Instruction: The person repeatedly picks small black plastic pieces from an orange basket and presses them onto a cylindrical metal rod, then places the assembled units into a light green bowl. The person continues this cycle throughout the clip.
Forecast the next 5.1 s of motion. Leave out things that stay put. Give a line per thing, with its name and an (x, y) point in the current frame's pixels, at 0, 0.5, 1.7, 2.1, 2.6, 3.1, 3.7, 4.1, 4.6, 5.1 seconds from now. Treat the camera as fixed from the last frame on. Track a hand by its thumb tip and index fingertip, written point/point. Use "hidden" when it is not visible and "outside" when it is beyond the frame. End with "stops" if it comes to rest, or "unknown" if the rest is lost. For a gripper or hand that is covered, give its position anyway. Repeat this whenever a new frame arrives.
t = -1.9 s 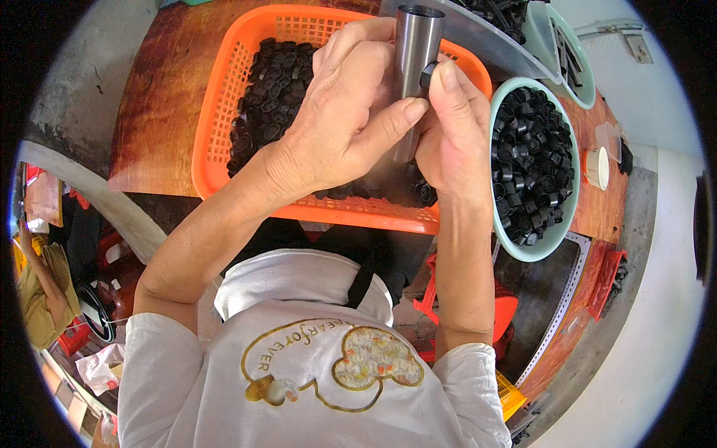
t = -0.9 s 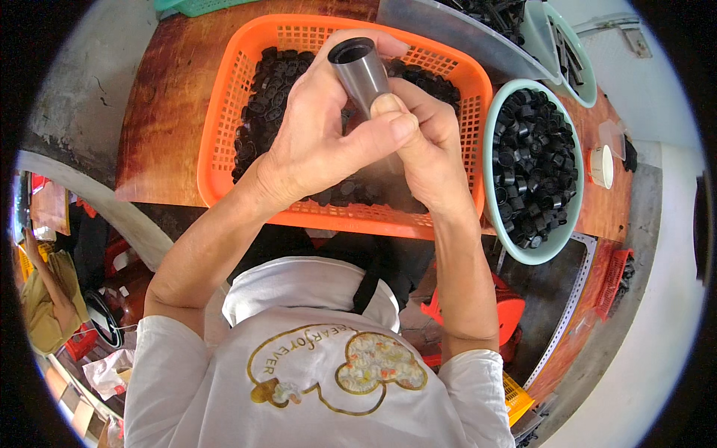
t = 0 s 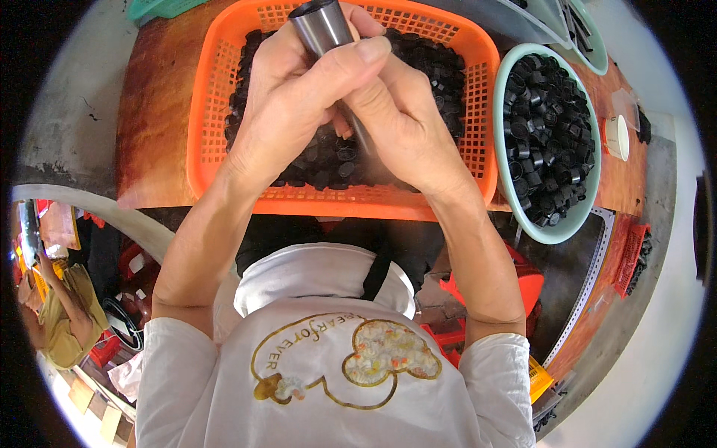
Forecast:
cylindrical steel tube with black button: (338, 58) (368, 83) (424, 49) (441, 38) (392, 93) (386, 85) (360, 83) (332, 62) (297, 73) (308, 100)
left hand: (376, 36)/(371, 34) (367, 15)/(383, 32) (303, 85)/(338, 11) (411, 94)/(386, 3) (356, 13)/(401, 16) (421, 128)/(396, 5) (416, 129)/(384, 56) (369, 110)/(358, 33) (450, 167)/(334, 34) (303, 237)/(352, 31)
right hand: (348, 61)/(316, 71) (390, 36)/(337, 81) (505, 28)/(429, 6) (495, 24)/(415, 24) (409, 64)/(361, 72) (403, 100)/(359, 69) (359, 132)/(341, 100) (331, 117)/(324, 97) (308, 152)/(331, 131) (336, 184)/(337, 151)

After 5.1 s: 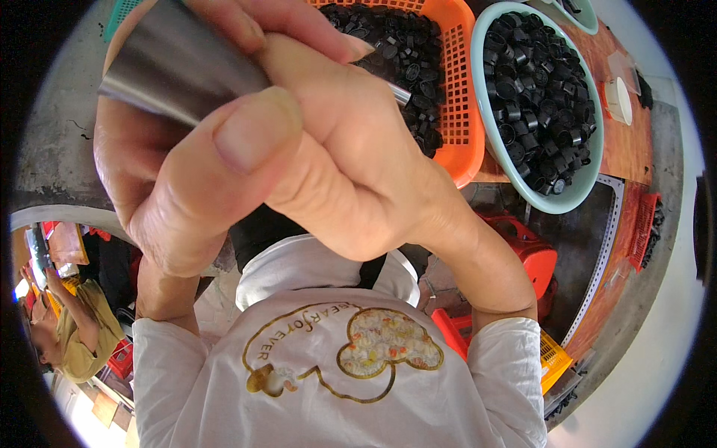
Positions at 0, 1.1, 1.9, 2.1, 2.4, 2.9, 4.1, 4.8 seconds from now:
cylindrical steel tube with black button: (196, 76) (248, 25) (286, 54) (277, 64) (285, 106) (320, 50) (346, 14) (301, 51)
left hand: (168, 199)/(238, 3) (235, 39)/(291, 16) outside/(257, 5) outside/(264, 8) outside/(351, 58) (145, 17)/outside (327, 63)/(340, 19) (274, 100)/(279, 47)
right hand: (224, 147)/(271, 124) (256, 63)/(272, 86) (305, 149)/(302, 18) (295, 156)/(282, 28) outside outside/(408, 22) (601, 78)/(597, 68) (489, 40)/(504, 43)

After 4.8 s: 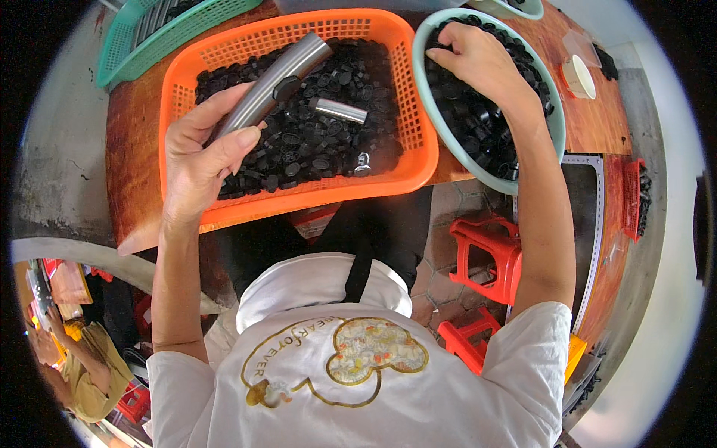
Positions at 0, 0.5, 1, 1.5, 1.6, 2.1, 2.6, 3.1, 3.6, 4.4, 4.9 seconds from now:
cylindrical steel tube with black button: (267, 90) (263, 105) (262, 104) (272, 115) (273, 117) (273, 122) (275, 130) (274, 132) (274, 122) (264, 115) (278, 118)
black plastic end cap: hidden (465, 45) (369, 44) (349, 65) (349, 68) (355, 71) (354, 88) (353, 90) (350, 78) (330, 66) hidden
left hand: (249, 133)/(249, 88) (242, 148)/(249, 96) (233, 148)/(254, 96) (238, 163)/(260, 106) (239, 166)/(262, 110) (237, 170)/(260, 112) (247, 178)/(268, 122) (248, 180)/(269, 121) (231, 168)/(263, 116) (224, 161)/(266, 112) (274, 160)/(274, 103)
right hand: (432, 50)/(449, 49) (464, 50)/(462, 41) (367, 67)/(359, 25) (359, 97)/(338, 42) (362, 104)/(337, 45) (367, 105)/(333, 48) (354, 125)/(333, 79) (346, 127)/(334, 82) (337, 131)/(332, 58) (335, 75)/(326, 35) (330, 54)/(346, 55)

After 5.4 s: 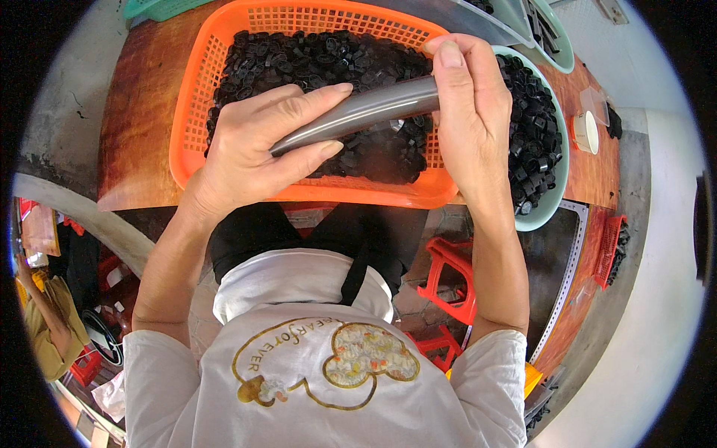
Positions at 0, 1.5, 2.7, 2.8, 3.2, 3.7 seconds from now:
cylindrical steel tube with black button: (356, 111) (346, 135) (346, 119) (346, 116) (332, 90) (327, 77)
black plastic end cap: hidden (443, 133) (434, 108) (432, 106) hidden hidden
left hand: (327, 148)/(346, 88) (281, 154)/(334, 119) (315, 150)/(337, 105) (318, 147)/(337, 102) (304, 119)/(311, 85) (293, 106)/(302, 74)
right hand: (442, 49)/(436, 52) (479, 100)/(342, 77) (446, 120)/(420, 83) (446, 118)/(416, 82) (434, 94)/(421, 78) (520, 103)/(514, 94)

